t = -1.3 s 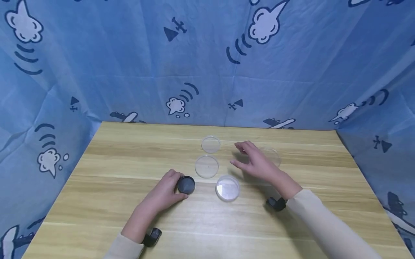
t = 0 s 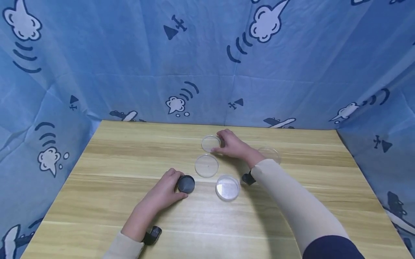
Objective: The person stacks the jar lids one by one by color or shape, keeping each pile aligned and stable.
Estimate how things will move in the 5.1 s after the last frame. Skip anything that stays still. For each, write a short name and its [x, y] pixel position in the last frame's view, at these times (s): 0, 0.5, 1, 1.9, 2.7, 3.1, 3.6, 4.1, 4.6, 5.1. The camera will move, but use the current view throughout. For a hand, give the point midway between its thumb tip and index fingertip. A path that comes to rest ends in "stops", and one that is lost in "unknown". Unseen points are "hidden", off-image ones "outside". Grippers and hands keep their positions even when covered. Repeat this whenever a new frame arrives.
small clear round lid: [211, 144] [211, 143] [211, 143] [216, 145] [224, 154] [228, 159] [230, 170] [230, 179] [229, 184] [228, 185]
right hand: [222, 142] [220, 143] [220, 143] [226, 145] [234, 154] [239, 160] [241, 170] [240, 179] [238, 185] [237, 186]

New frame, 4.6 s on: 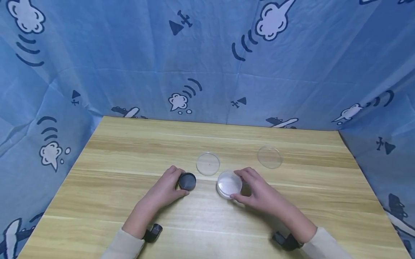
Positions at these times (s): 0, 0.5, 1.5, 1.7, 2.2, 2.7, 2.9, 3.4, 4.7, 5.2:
large clear round lid: [270, 157] [270, 157] [270, 157] [270, 157] [270, 157] [270, 157] [270, 157] [270, 157] [270, 171] [267, 183]
right hand: [239, 184] [239, 185] [239, 185] [240, 184] [254, 168] [277, 152] [277, 153] [276, 155] [275, 171] [274, 183]

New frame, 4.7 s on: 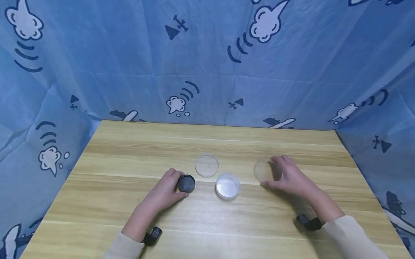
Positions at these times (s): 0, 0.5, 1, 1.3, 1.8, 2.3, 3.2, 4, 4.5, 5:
large clear round lid: [267, 171] [265, 183] [267, 187] [269, 189] stops
right hand: [273, 171] [272, 183] [274, 188] [274, 189] [273, 189] [273, 189] [277, 174] [232, 154] [220, 159] [216, 165]

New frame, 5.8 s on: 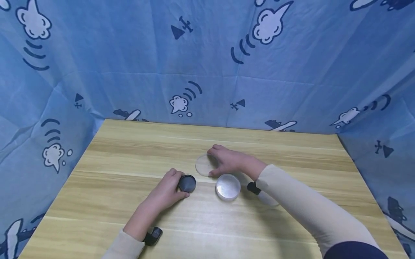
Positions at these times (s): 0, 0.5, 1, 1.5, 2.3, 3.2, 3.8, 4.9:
large clear round lid: [207, 165] [207, 164] [211, 158] [224, 160] [253, 169] [269, 188] [272, 190] hidden
right hand: [215, 164] [216, 163] [220, 155] [233, 158] [261, 168] [277, 185] [282, 189] unknown

